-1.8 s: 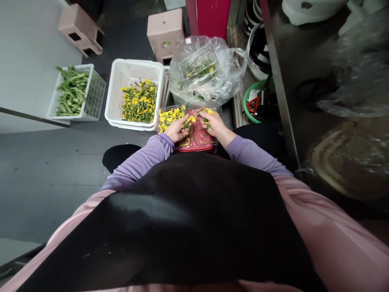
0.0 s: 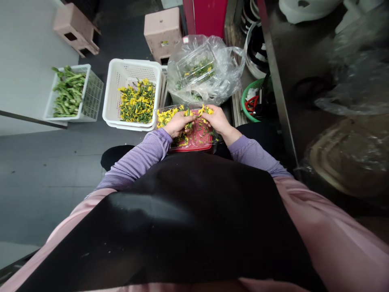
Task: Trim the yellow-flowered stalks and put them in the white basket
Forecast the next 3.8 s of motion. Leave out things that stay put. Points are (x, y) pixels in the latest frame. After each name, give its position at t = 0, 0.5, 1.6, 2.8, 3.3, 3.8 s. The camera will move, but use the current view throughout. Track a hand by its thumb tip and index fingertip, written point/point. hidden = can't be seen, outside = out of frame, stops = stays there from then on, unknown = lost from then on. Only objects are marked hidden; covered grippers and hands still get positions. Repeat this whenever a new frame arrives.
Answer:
bunch of yellow-flowered stalks: (205, 114) (204, 115) (212, 114) (207, 118) (208, 121) (200, 122)
left hand: (200, 117)/(198, 114) (201, 118)/(197, 117) (198, 121)/(192, 122) (200, 121)/(199, 123) (200, 118)/(199, 124) (199, 115)/(195, 121)
right hand: (197, 115)/(202, 111) (197, 112)/(202, 111) (201, 107)/(208, 108) (199, 113)/(202, 114) (198, 112)/(200, 116) (190, 126)/(195, 123)

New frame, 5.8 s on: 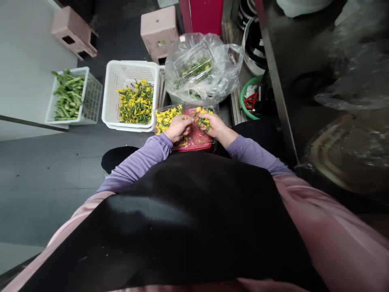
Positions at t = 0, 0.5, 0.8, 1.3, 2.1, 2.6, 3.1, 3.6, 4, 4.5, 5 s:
bunch of yellow-flowered stalks: (204, 118) (204, 120) (206, 119) (197, 125) (202, 120) (201, 119) (209, 117) (214, 111) (212, 117) (201, 120) (204, 119)
left hand: (197, 120)/(193, 122) (198, 122)/(197, 124) (188, 111)/(196, 117) (193, 105)/(199, 114) (196, 122)/(192, 121) (196, 122)/(192, 123) (196, 119)/(195, 120) (183, 137)/(186, 137) (185, 135)/(186, 136) (198, 116)/(192, 123) (200, 119)/(194, 124)
right hand: (195, 114)/(198, 115) (195, 115)/(197, 116) (195, 114)/(198, 113) (189, 128)/(191, 121) (189, 120)/(195, 121) (194, 125)/(198, 121) (196, 114)/(200, 113) (206, 99)/(210, 104) (201, 110)/(203, 110) (192, 120)/(193, 117) (196, 113)/(199, 114)

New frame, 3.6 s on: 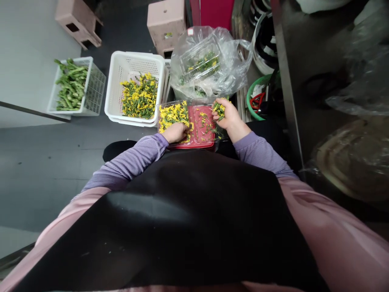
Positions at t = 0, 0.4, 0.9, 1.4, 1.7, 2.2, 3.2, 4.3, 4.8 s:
bunch of yellow-flowered stalks: (219, 109) (216, 115) (205, 118) (207, 117) (222, 106) (204, 119) (204, 123) (192, 127) (203, 125)
left hand: (185, 134)/(188, 135) (188, 133)/(189, 133) (203, 114)/(195, 121) (204, 117)/(197, 122) (202, 113)/(199, 120) (198, 114)/(196, 118) (186, 134)/(187, 137) (179, 133)/(181, 138) (184, 131)/(185, 133)
right hand: (211, 96)/(215, 102) (205, 108)/(208, 108) (195, 117)/(197, 115) (201, 110)/(203, 112) (210, 100)/(212, 102) (192, 117)/(197, 115) (192, 119)/(197, 120) (181, 126)/(185, 122) (194, 120)/(197, 122)

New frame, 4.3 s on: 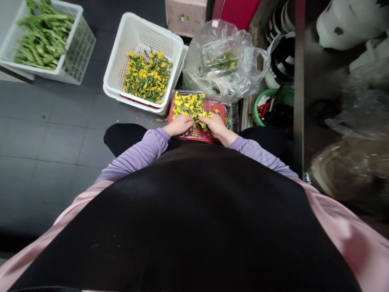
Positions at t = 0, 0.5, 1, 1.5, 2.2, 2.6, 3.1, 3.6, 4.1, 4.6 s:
bunch of yellow-flowered stalks: (205, 121) (217, 121) (209, 126) (220, 125) (210, 126) (209, 127) (220, 126) (209, 127) (211, 124) (217, 126)
left hand: (192, 124)/(194, 129) (194, 123)/(193, 126) (196, 124)/(198, 124) (197, 125)/(197, 127) (199, 126)/(198, 126) (197, 123)/(200, 125) (198, 128)/(197, 128) (197, 127)/(195, 128) (199, 127)/(197, 128) (197, 129)/(195, 131)
right hand: (195, 117)/(198, 114) (209, 114)/(212, 116) (200, 121)/(203, 120) (213, 118)/(217, 119) (199, 120)/(202, 120) (201, 118)/(204, 120) (213, 119)/(217, 120) (199, 122)/(201, 121) (202, 119)/(204, 119) (210, 114)/(214, 118)

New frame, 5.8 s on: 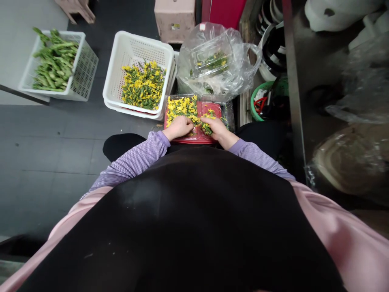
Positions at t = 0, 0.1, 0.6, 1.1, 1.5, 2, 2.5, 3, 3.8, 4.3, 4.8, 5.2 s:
bunch of yellow-flowered stalks: (207, 125) (209, 125) (206, 129) (204, 126) (203, 124) (215, 121) (209, 127) (207, 123) (205, 125) (201, 125) (209, 124) (207, 125)
left hand: (192, 126)/(189, 130) (189, 127)/(185, 130) (191, 130)/(187, 132) (192, 122)/(192, 122) (193, 125)/(193, 127) (190, 129)/(188, 131) (183, 124)/(180, 125) (194, 124)/(192, 129) (188, 120)/(188, 123) (193, 120)/(193, 123) (195, 126)/(198, 126) (197, 123)/(198, 126)
right hand: (197, 116)/(201, 118) (199, 115)/(203, 118) (195, 126)/(197, 125) (196, 129)/(201, 129) (200, 130)/(203, 129) (205, 113)/(208, 116) (198, 125)/(201, 124) (198, 115)/(201, 117) (195, 124)/(197, 119) (192, 126)/(195, 123) (198, 120)/(200, 118) (198, 116)/(199, 121)

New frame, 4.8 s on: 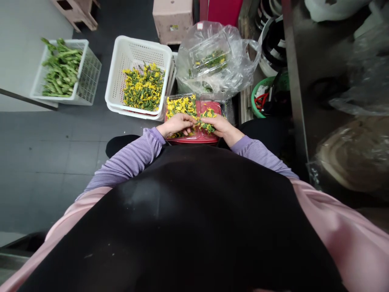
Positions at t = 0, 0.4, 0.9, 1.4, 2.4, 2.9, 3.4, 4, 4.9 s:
bunch of yellow-flowered stalks: (208, 122) (206, 123) (203, 114) hidden hidden hidden hidden hidden hidden
yellow-flowered sprig: hidden hidden hidden hidden (196, 119) (208, 116) (205, 119) (197, 120) (199, 121)
left hand: (195, 125)/(197, 125) (196, 122)/(197, 125) (186, 131)/(189, 132) (188, 132)/(190, 133) (192, 125)/(191, 129) (184, 122)/(181, 127) (183, 130)/(183, 130) (195, 122)/(191, 127) (198, 124)/(194, 129)
right hand: (196, 119)/(198, 117) (196, 115)/(199, 120) (193, 106)/(196, 106) (121, 32)/(123, 37) (194, 117)/(198, 117) (204, 116)/(206, 115) (199, 124)/(202, 120) (189, 123)/(196, 122) (197, 127)/(193, 126)

